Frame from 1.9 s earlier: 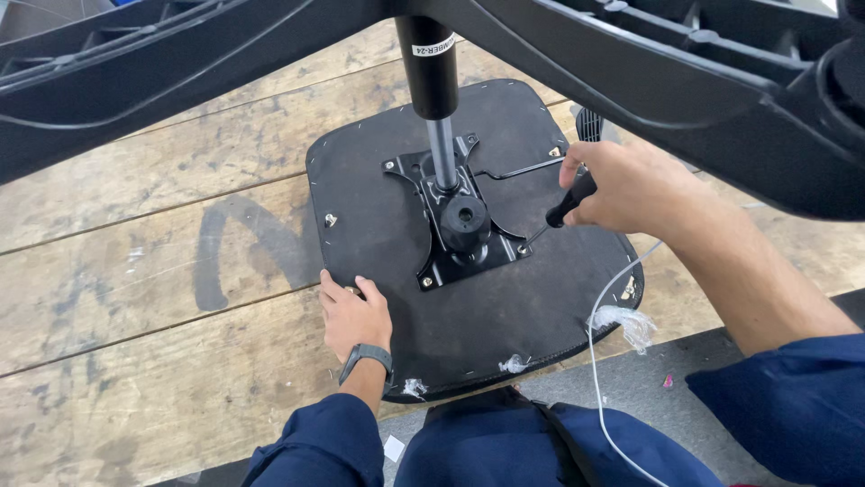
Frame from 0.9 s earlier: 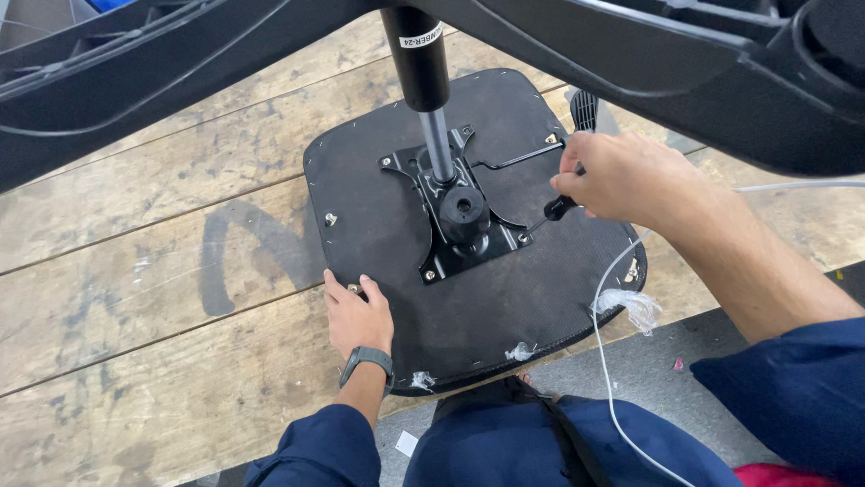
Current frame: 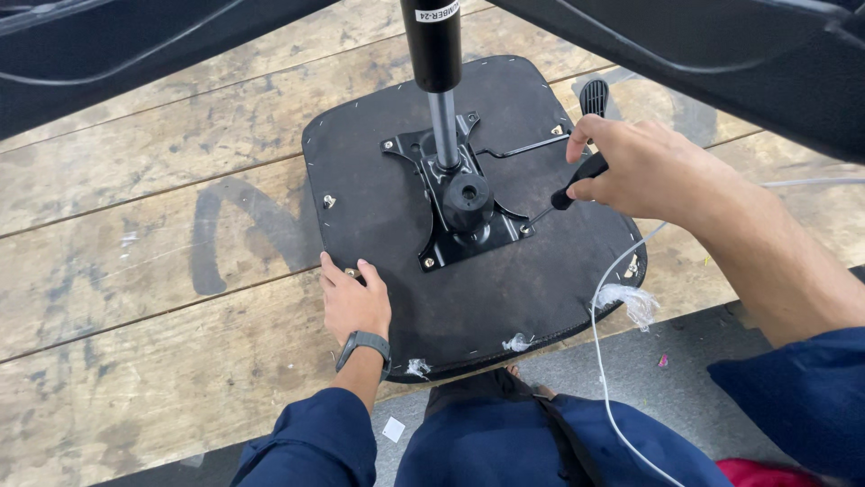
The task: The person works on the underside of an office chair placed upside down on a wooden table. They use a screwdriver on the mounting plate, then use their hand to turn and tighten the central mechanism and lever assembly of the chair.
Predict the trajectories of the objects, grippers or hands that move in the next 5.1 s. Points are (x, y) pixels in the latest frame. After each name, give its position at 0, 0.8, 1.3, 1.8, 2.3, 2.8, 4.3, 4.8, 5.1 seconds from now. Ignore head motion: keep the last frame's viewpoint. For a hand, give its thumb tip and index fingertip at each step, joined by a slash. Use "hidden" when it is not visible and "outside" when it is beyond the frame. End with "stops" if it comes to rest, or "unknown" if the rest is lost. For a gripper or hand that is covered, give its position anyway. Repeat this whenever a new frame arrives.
black-handled screwdriver: (565, 198) (579, 187) (570, 186) (560, 182) (548, 180) (556, 195) stops
right hand: (577, 194)/(583, 163) (587, 157)/(602, 161) (578, 166)/(584, 155) (544, 165)/(570, 166) (539, 172)/(531, 142) (554, 159)/(588, 183) (556, 196)/(556, 196) (550, 188)/(554, 195) (551, 187)/(572, 203)

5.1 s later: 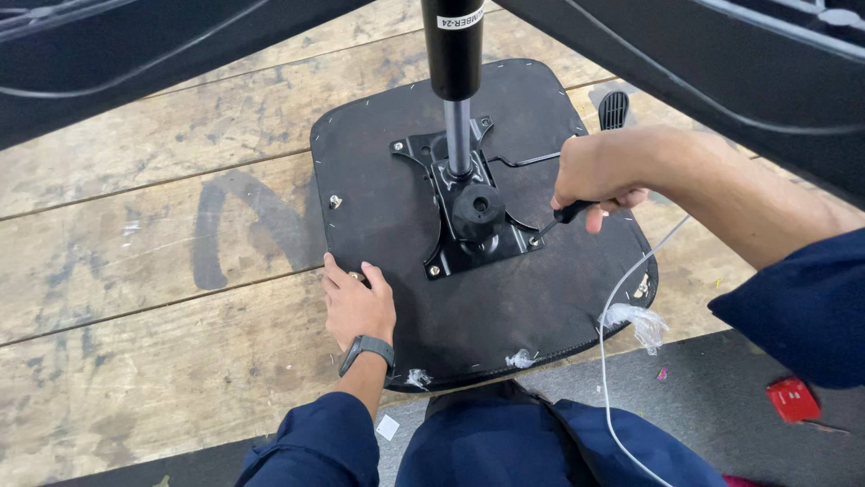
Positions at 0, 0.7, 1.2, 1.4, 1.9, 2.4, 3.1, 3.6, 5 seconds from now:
black-handled screwdriver: (566, 214) (560, 218) (558, 221) (553, 224) (569, 230) (549, 231) (525, 232) hidden (541, 225)
left hand: (366, 264)/(325, 256) (366, 265)/(325, 256) (365, 265)/(323, 257) (365, 266)/(324, 258) (367, 267)/(327, 257) (360, 267)/(336, 241) (363, 266)/(329, 238) (373, 269)/(339, 244) (375, 271)/(343, 245)
right hand: (562, 203)/(583, 220) (578, 206)/(604, 216) (573, 213)/(588, 227) (571, 213)/(554, 219) (563, 244)/(565, 237) (512, 220)/(536, 205) (524, 206)/(535, 199) (536, 222)/(550, 209) (531, 217)/(542, 216)

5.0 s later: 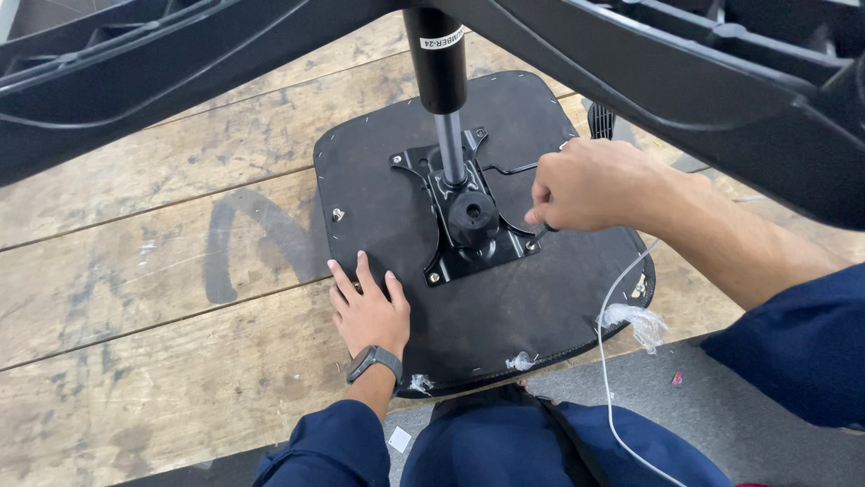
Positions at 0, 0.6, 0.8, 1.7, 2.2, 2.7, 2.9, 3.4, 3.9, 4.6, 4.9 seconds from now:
black-handled screwdriver: (550, 226) (548, 206) (547, 208) (541, 217) (548, 212) (549, 210) (547, 208) (565, 205) (557, 200) stops
right hand: (540, 218)/(551, 217) (524, 153)/(545, 150) (553, 108)/(552, 155) (558, 120)/(545, 186) (525, 159)/(569, 196) (539, 139)/(566, 187) (521, 161)/(569, 188) (595, 119)/(588, 151) (556, 123)/(558, 167) (552, 149)/(569, 175) (578, 116)/(563, 168)

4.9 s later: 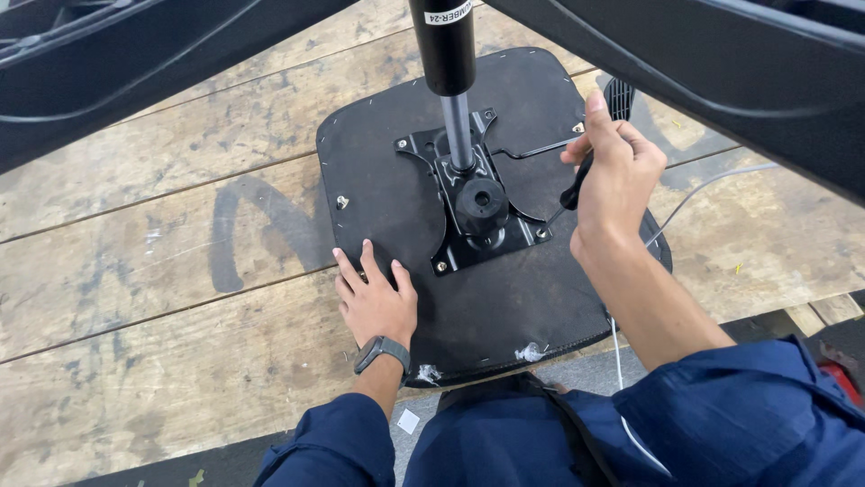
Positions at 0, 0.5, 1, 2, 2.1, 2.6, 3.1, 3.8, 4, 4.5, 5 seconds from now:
black-handled screwdriver: (572, 198) (556, 201) (584, 198) (579, 198) (581, 198) (583, 193) (584, 182) (584, 190) (578, 193) (565, 199) (577, 196)
right hand: (598, 101)/(580, 158) (539, 131)/(550, 175) (621, 112)/(608, 154) (595, 120)/(598, 164) (594, 122)/(598, 165) (597, 126)/(612, 160) (594, 110)/(598, 141) (587, 176)/(614, 182) (579, 178)/(586, 175) (574, 194)/(566, 189) (607, 190)/(584, 204)

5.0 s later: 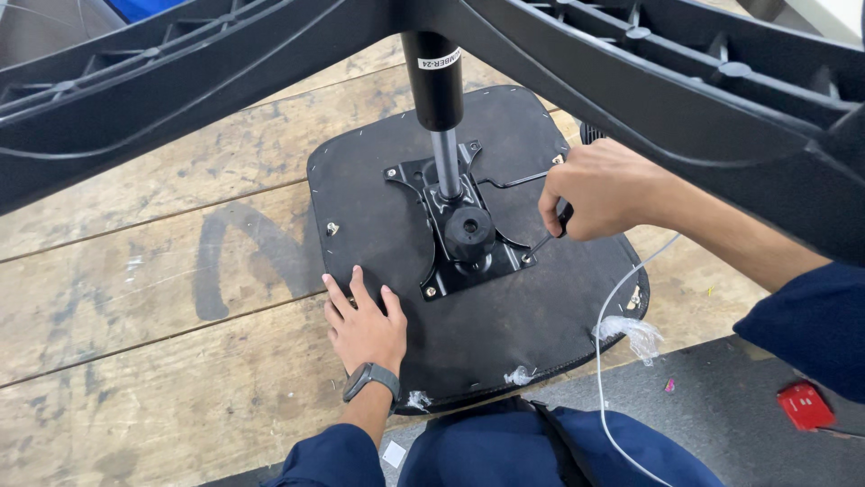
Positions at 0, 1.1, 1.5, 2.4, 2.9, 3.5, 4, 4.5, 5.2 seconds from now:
black-handled screwdriver: (558, 226) (547, 249) (560, 238) (536, 264) (466, 273) (461, 273) (447, 266) (439, 272) (432, 260)
right hand: (586, 222)/(564, 233) (562, 235)/(576, 229) (568, 236)/(601, 234) (540, 260)/(544, 255) (471, 263)/(475, 268) (464, 266)/(474, 270) (446, 254)/(481, 262) (448, 257)/(466, 258) (414, 243)/(445, 254)

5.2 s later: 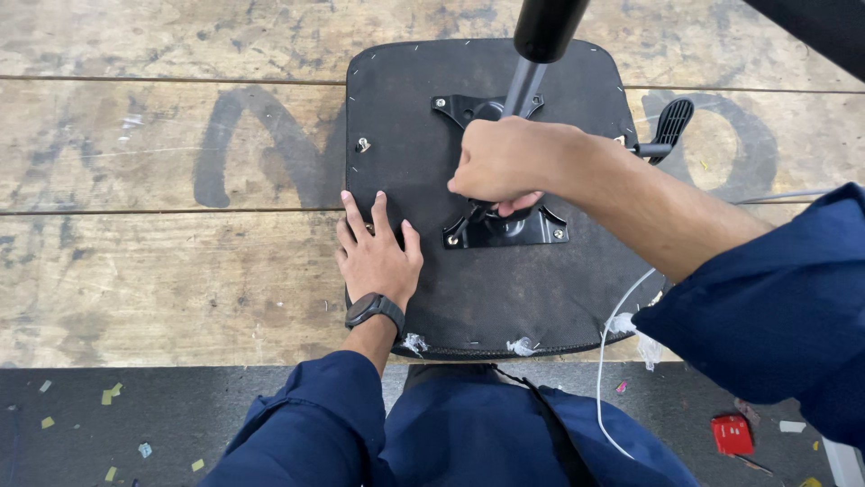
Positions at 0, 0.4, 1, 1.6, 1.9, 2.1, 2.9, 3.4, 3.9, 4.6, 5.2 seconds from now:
black-handled screwdriver: (478, 207) (463, 227) (468, 225) (473, 211) (471, 215) (473, 214) (476, 213) (477, 210) (478, 213) stops
right hand: (465, 183)/(494, 204) (483, 210)/(495, 199) (492, 216)/(500, 202) (457, 173)/(512, 210) (495, 194)/(514, 190) (490, 196)/(520, 197) (482, 206)/(511, 212) (484, 183)/(520, 180) (489, 195)/(528, 195) (487, 206)/(528, 224) (504, 208)/(516, 202)

